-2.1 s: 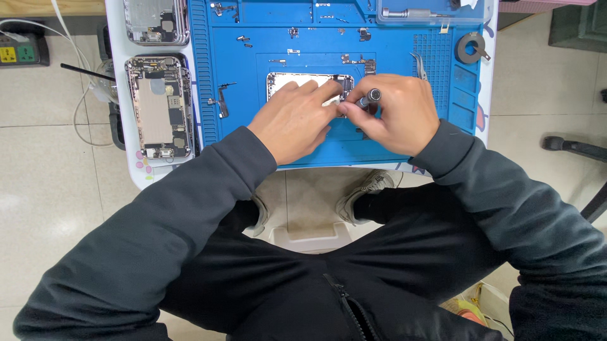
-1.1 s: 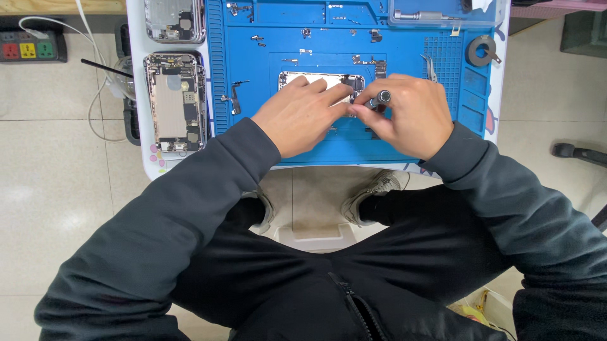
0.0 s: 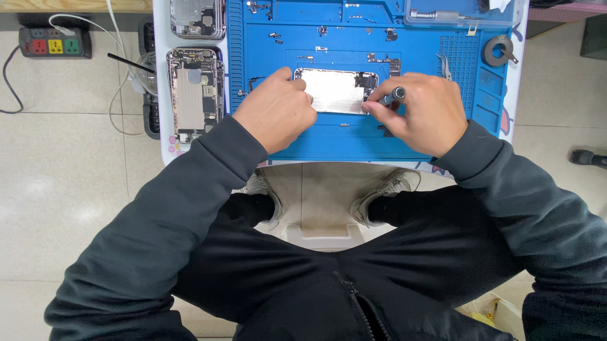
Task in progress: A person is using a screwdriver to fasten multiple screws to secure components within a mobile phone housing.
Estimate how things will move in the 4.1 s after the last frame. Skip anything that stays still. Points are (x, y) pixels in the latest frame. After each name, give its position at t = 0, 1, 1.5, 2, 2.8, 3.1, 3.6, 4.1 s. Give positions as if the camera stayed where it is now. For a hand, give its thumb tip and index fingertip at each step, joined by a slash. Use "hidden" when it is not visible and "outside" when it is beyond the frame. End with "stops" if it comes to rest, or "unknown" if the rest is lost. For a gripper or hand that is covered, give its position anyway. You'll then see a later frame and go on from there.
blue metal precision screwdriver: (390, 98) (390, 97) (388, 99) (388, 100) (391, 96) (395, 95) (415, 77) (410, 79)
left hand: (293, 120)/(293, 123) (289, 118)/(295, 124) (289, 119)/(295, 121) (296, 122)/(296, 121) (354, 106)/(352, 112) (352, 103)/(353, 108) stops
right hand: (371, 99)/(375, 101) (372, 100)/(375, 103) (371, 102)/(374, 105) (372, 103)/(375, 106) (374, 98)/(375, 101) (375, 96)/(378, 101) (396, 75)/(385, 90) (390, 75)/(379, 89)

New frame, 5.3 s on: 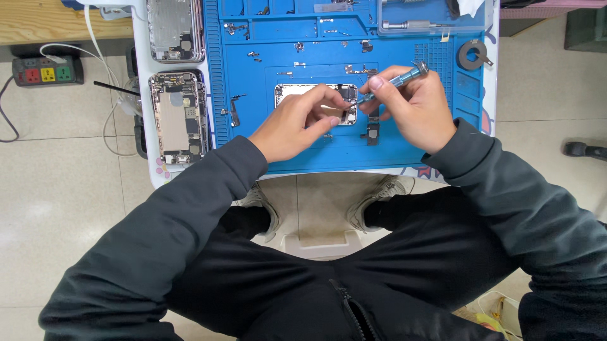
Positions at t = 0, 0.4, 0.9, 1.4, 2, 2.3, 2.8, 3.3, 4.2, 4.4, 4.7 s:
blue metal precision screwdriver: (394, 82) (395, 85) (413, 78) (402, 86) (400, 88) (399, 88) (399, 88) (400, 87) (411, 78) (414, 73) (415, 72)
left hand: (337, 118)/(344, 106) (342, 114)/(345, 110) (339, 105)/(337, 104) (342, 114)/(339, 115) (339, 112)/(341, 112) (339, 112)/(341, 113) (339, 113)/(342, 112) (341, 113)/(341, 109) (329, 136)/(323, 122) (328, 138)/(331, 122) (330, 141)/(334, 121)
right hand: (372, 80)/(364, 95) (375, 79)/(363, 92) (404, 67)/(382, 79) (387, 79)/(374, 88) (383, 79)/(369, 95) (383, 79)/(369, 95) (382, 80)/(369, 93) (382, 80)/(369, 92) (393, 72)/(383, 80) (398, 65)/(391, 75) (398, 66)/(393, 72)

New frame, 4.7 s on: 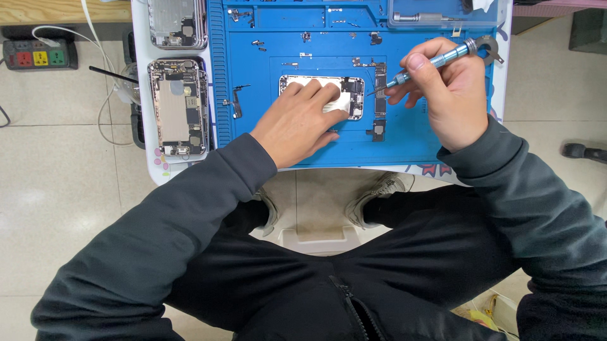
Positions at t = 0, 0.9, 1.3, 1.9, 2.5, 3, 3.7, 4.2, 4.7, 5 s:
blue metal precision screwdriver: (428, 65) (421, 68) (418, 71) (413, 73) (397, 88) (383, 97) (379, 98) (376, 99) (366, 104) (370, 103)
left hand: (335, 135)/(340, 114) (333, 133)/(348, 111) (335, 131)/(351, 111) (332, 122)/(345, 115) (330, 116)/(346, 114) (330, 121)/(345, 115) (333, 124)/(342, 117) (330, 118)/(347, 113) (331, 124)/(342, 117) (330, 123)/(341, 116)
right hand: (412, 58)/(404, 65) (417, 59)/(411, 64) (412, 61)/(410, 67) (404, 67)/(404, 71) (377, 85)/(384, 90) (365, 101)/(373, 99) (364, 103)/(370, 101) (355, 107)/(365, 88) (361, 101)/(357, 97) (359, 101)/(367, 102)

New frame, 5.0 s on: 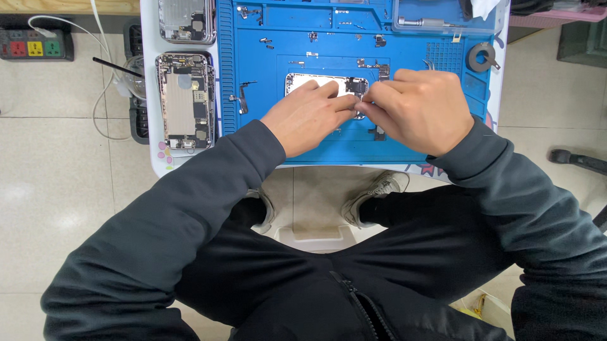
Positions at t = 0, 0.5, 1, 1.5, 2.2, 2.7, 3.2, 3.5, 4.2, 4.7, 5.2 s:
blue metal precision screwdriver: (378, 103) (382, 101) (378, 106) (388, 113) (378, 108) (366, 105) (382, 99) (385, 98) hidden hidden hidden
right hand: (367, 101)/(375, 102) (373, 98)/(373, 91) (377, 105)/(373, 99) (384, 111)/(399, 106) (371, 108)/(375, 102) (370, 100)/(366, 97) (364, 100)/(372, 86) (366, 104)/(369, 91) (370, 102)/(365, 96) (361, 103)/(365, 99) (364, 96)/(362, 90)

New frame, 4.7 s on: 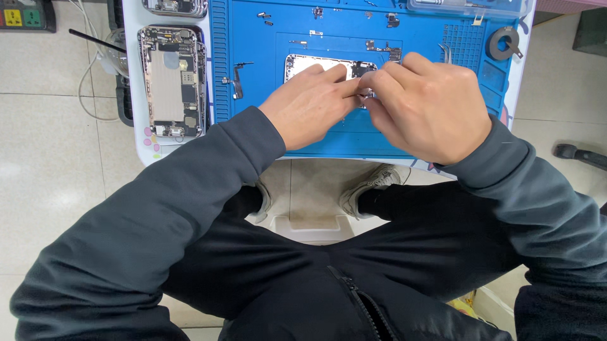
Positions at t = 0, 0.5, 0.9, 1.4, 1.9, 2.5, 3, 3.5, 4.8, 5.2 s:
left hand: (335, 104)/(351, 103) (336, 103)/(354, 104) (335, 103)/(353, 103) (336, 103)/(357, 101) (334, 104)/(350, 102) (335, 106)/(353, 102) (338, 105)/(353, 102) (340, 111)/(354, 104) stops
right hand: (370, 93)/(375, 88) (374, 84)/(372, 77) (372, 87)/(374, 80) (381, 88)/(379, 89) (371, 87)/(380, 93) (367, 87)/(378, 88) (373, 89)/(380, 87) (377, 86)/(376, 87) (375, 92)/(390, 103) (368, 94)/(374, 94)

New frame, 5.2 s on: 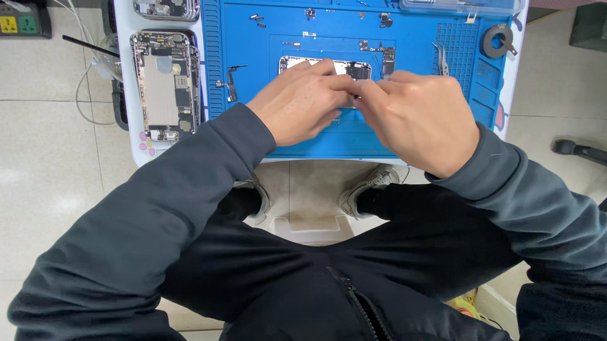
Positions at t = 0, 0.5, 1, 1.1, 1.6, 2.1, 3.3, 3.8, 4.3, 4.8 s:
right hand: (363, 94)/(369, 94) (366, 91)/(367, 91) (374, 84)/(375, 94) (379, 86)/(372, 85) (380, 88)/(376, 96) (373, 90)/(367, 95) (376, 88)/(378, 98) (376, 89)/(383, 93) (378, 95)/(381, 98) (379, 91)/(381, 92)

